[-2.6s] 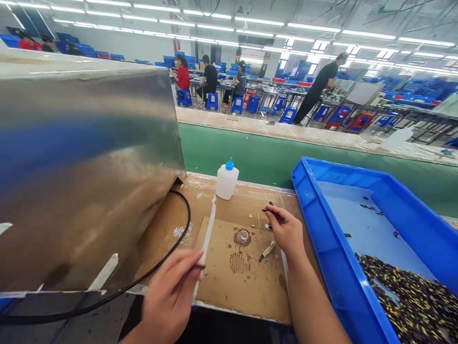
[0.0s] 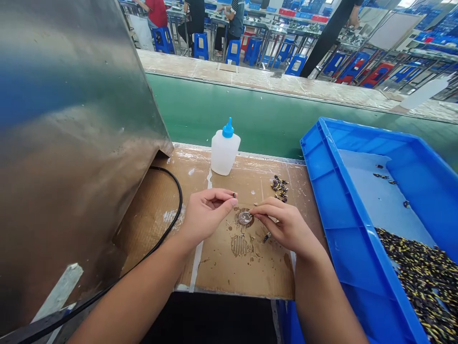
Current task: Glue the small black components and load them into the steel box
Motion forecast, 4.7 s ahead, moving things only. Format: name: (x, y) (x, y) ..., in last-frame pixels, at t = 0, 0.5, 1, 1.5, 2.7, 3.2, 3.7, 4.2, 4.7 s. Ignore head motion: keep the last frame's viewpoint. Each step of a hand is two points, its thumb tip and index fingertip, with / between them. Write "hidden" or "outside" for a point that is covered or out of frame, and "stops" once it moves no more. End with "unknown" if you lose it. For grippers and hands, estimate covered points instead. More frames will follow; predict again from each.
small black plastic cap: (234, 195) (233, 194) (234, 195) (238, 203) (246, 213) (247, 213) (245, 212) (245, 207) (246, 204)
small black and yellow component: (250, 212) (249, 211) (263, 206) (267, 206) (252, 214) (253, 215) (250, 213) (250, 210) (251, 205)
left hand: (238, 200)/(234, 201) (237, 199)/(233, 200) (237, 199)/(234, 200) (243, 206)/(235, 207) (247, 219)/(245, 217) (249, 218)/(247, 218) (246, 216)/(248, 218) (244, 214)/(248, 214) (249, 209)/(248, 205)
right hand: (258, 213)/(249, 215) (259, 212)/(249, 212) (269, 209)/(261, 207) (273, 209)/(272, 205) (257, 221)/(255, 217) (259, 220)/(255, 217) (257, 218)/(253, 217) (255, 216)/(250, 213) (254, 214)/(250, 209)

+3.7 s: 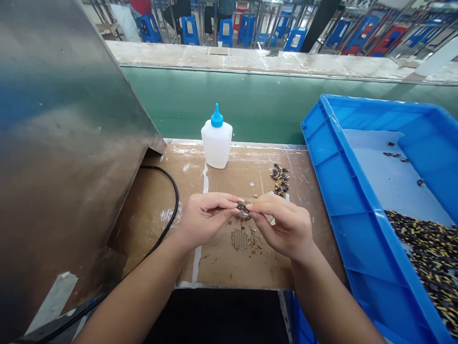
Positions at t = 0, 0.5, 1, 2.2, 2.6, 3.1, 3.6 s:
small black and yellow component: (245, 208) (245, 204) (246, 200) (247, 201) (248, 201) (253, 203) (254, 204)
left hand: (242, 211)/(243, 213) (240, 209)/(243, 208) (244, 204)/(243, 199) (241, 208)/(244, 202) (243, 206)/(245, 201) (245, 209)/(249, 209) (248, 213)/(247, 212)
right hand: (253, 213)/(247, 212) (251, 210)/(244, 209) (251, 209)/(244, 204) (250, 208)/(247, 208) (252, 205)/(250, 202) (253, 204)/(254, 205) (255, 199)/(256, 206)

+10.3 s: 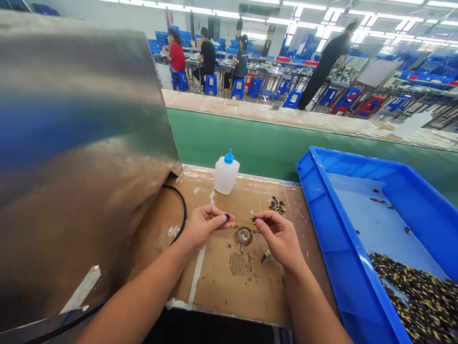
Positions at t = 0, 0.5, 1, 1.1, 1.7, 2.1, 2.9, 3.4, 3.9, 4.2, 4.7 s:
small black plastic cap: (227, 218) (228, 216) (228, 214) (228, 215) (228, 215) (228, 214) (228, 219) (234, 227) stops
small black and yellow component: (253, 220) (252, 230) (246, 232) (246, 232) (247, 231) (249, 231) (253, 225) (240, 230) stops
left hand: (230, 217)/(221, 219) (232, 221)/(225, 219) (232, 219)/(226, 218) (232, 219)/(227, 218) (232, 219)/(227, 219) (232, 219)/(227, 219) (230, 223)/(224, 224) (237, 231)/(229, 230) stops
right hand: (255, 220)/(253, 218) (256, 230)/(251, 229) (253, 233)/(247, 234) (252, 233)/(246, 234) (254, 231)/(248, 231) (254, 231)/(250, 232) (256, 225)/(253, 223) (243, 237)/(242, 232) stops

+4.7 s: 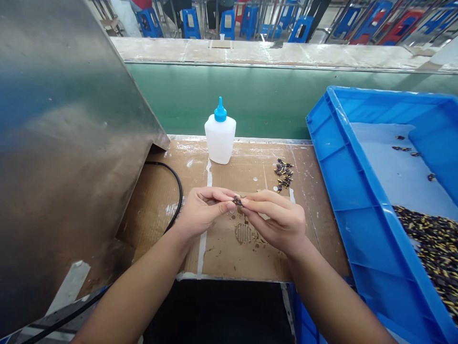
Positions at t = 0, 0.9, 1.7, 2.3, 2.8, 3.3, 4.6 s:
small black plastic cap: (237, 201) (238, 192) (239, 194) (242, 196) (244, 203) (247, 207) (247, 214)
small black and yellow component: (241, 204) (243, 194) (243, 196) (247, 196) (249, 200) (249, 202) (247, 209)
left hand: (238, 206)/(232, 204) (241, 197)/(239, 192) (240, 199)/(242, 195) (242, 201)/(240, 193) (242, 203)/(246, 203) (245, 212)/(248, 209) (247, 217)/(243, 218)
right hand: (245, 209)/(241, 207) (249, 200)/(241, 201) (247, 200)/(243, 198) (251, 197)/(247, 194) (249, 197)/(247, 199) (248, 200)/(246, 202) (249, 207)/(244, 208)

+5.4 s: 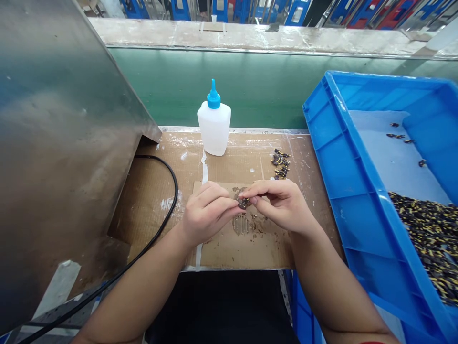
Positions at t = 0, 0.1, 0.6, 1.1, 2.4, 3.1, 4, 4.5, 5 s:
small black plastic cap: (242, 204) (241, 203) (242, 200) (272, 185) hidden hidden hidden hidden hidden
small black and yellow component: (246, 201) (246, 201) (246, 198) (276, 180) (274, 190) (275, 187) (276, 182) hidden hidden
left hand: (244, 209)/(239, 208) (245, 209)/(239, 207) (244, 206)/(239, 205) (235, 195)/(227, 194) (222, 185)/(217, 192) (222, 186)/(218, 191) (223, 187)/(221, 186) unknown
right hand: (249, 199)/(242, 198) (249, 199)/(242, 199) (249, 199)/(247, 195) (275, 185)/(275, 179) (279, 192)/(275, 184) (280, 191)/(278, 179) (270, 186)/(272, 184) (274, 240)/(275, 236) (403, 135)/(401, 135)

